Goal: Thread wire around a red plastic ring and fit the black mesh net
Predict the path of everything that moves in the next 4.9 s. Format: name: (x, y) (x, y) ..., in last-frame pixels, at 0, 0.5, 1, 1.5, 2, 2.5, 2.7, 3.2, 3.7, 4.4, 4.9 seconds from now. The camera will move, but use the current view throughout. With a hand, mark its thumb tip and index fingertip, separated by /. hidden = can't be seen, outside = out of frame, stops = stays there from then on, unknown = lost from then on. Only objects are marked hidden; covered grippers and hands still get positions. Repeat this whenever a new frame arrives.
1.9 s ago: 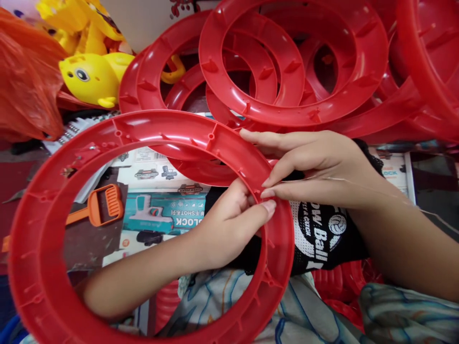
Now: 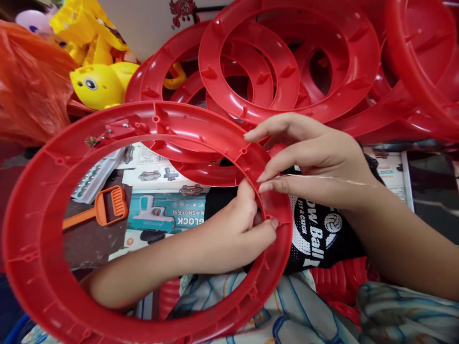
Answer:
red plastic ring half with small circuit: (147, 225) (156, 230) (156, 226) (156, 225) (151, 220) (153, 228) (154, 226) (147, 220) (146, 225) (149, 216) (153, 212)
thin light wire: (283, 178) (282, 172) (272, 172) (267, 186) (267, 191) (269, 205) (278, 204) (275, 206) (271, 206) (270, 193) (270, 191)
left hand: (280, 219)/(277, 180) (290, 199)/(276, 180) (282, 220)/(279, 192) (282, 242)/(280, 205) (286, 219)/(277, 206) (283, 220)/(277, 211) (293, 230)/(279, 217) (290, 217)/(287, 209) (288, 217)/(286, 208) (285, 210)/(286, 204) (295, 223)/(279, 215)
right hand: (261, 184)/(265, 187) (261, 187)/(267, 186) (262, 189)/(261, 188) (261, 188)/(262, 193) (263, 188)/(262, 192) (268, 201)/(268, 204) (272, 206)/(273, 209) (276, 196)/(275, 200) (268, 196)/(274, 203) (265, 180)/(264, 189) (273, 179)/(270, 185)

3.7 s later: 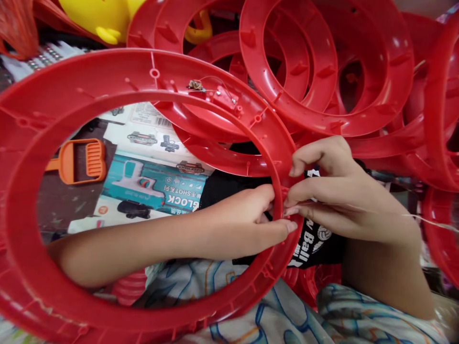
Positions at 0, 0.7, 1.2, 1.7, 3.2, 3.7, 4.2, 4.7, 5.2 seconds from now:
red plastic ring half with small circuit: (140, 199) (146, 188) (155, 186) (153, 184) (145, 197) (155, 191) (157, 187) (159, 192) (158, 180)
thin light wire: (288, 208) (291, 195) (293, 194) (288, 199) (284, 217) (288, 211) (289, 217) (286, 220) (287, 217)
left hand: (300, 223)/(295, 213) (303, 216)/(298, 209) (315, 232)/(296, 220) (290, 230)/(290, 222) (289, 233)/(291, 227) (306, 223)/(295, 228) (284, 236)/(289, 236) (287, 234)/(287, 239) (289, 233)/(292, 229)
right hand: (289, 198)/(290, 206) (287, 180)/(286, 190) (299, 182)/(295, 188) (291, 200)/(289, 195) (288, 218)/(288, 217) (289, 209)/(286, 205) (292, 218)/(284, 215) (287, 211)/(289, 213) (285, 212)/(284, 213)

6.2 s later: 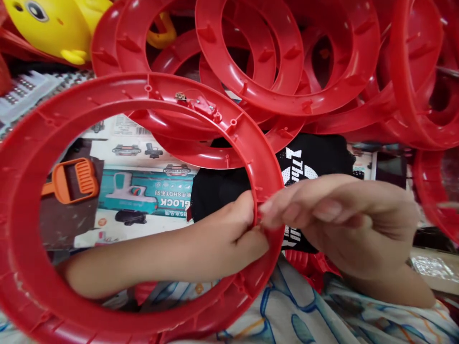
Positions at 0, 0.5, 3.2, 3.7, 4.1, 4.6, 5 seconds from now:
red plastic ring half with small circuit: (136, 210) (137, 226) (132, 227) (135, 230) (139, 230) stops
thin light wire: (262, 220) (270, 243) (249, 231) (248, 226) (246, 214) (243, 211) (239, 206)
left hand: (268, 228)/(279, 216) (264, 251)/(263, 245) (257, 245)/(255, 252) (261, 248)/(249, 258) (261, 230)/(261, 228) (249, 223)/(248, 212) (251, 235)/(243, 228)
right hand: (334, 214)/(314, 209) (286, 177)/(291, 196) (259, 225)/(269, 243) (258, 208)/(274, 228) (261, 199)/(261, 209) (262, 187)/(266, 197) (249, 184)/(253, 196)

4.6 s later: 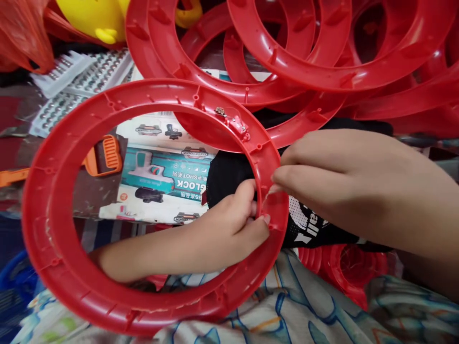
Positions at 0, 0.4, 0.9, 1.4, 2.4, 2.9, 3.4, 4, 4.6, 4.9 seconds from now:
red plastic ring half with small circuit: (155, 207) (157, 209) (165, 208) (158, 207) (157, 210) hidden hidden (147, 213) (142, 216) (146, 212)
thin light wire: (266, 198) (261, 193) (259, 189) (255, 174) (250, 162) (241, 163) (240, 160) (235, 158) (239, 165) (246, 180)
left hand: (270, 213)/(268, 202) (272, 226)/(263, 218) (272, 199)/(257, 208) (266, 205)/(267, 206) (263, 172)/(255, 164) unknown
right hand: (292, 171)/(293, 186) (274, 169)/(278, 184) (262, 169)/(272, 182) (274, 149)/(267, 164) (255, 146)/(263, 154) (251, 133)/(254, 144) (243, 139)/(245, 144) (240, 132)/(246, 141) (249, 154)/(255, 159) (257, 178)/(256, 187)

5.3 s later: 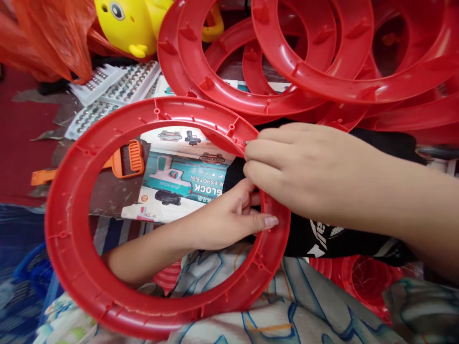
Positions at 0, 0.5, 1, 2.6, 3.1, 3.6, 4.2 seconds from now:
red plastic ring half with small circuit: (167, 218) (171, 216) (166, 217) (178, 209) (175, 210) (167, 223) hidden
left hand: (287, 233)/(277, 194) (276, 213)/(271, 187) (280, 214)/(274, 186) (275, 201)/(266, 177) (276, 200)/(274, 169) (310, 253)/(317, 194) (184, 118)/(210, 129)
right hand: (248, 173)/(259, 183) (270, 171)/(270, 173) (268, 190)/(264, 183) unknown

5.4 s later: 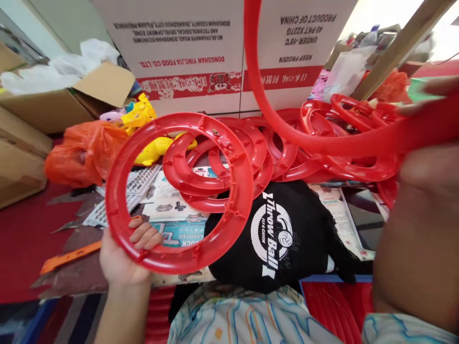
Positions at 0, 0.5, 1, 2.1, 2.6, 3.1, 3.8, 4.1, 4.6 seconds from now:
red plastic ring half with small circuit: (179, 193) (215, 189) (202, 193) (170, 195) (160, 193) (174, 173) (156, 140) (157, 143) (168, 146)
red ribbed ring cover: hidden (247, 167) (211, 196) (217, 161) (193, 178) (174, 172) (166, 124) (169, 139) (175, 142)
left hand: (114, 219)/(129, 226) (140, 214)/(173, 209) (137, 224)/(169, 212) (161, 216)/(166, 182) (139, 210)/(159, 175) (171, 198)/(171, 166) (234, 221)/(185, 172) (234, 215)/(184, 170) (231, 220)/(185, 174)

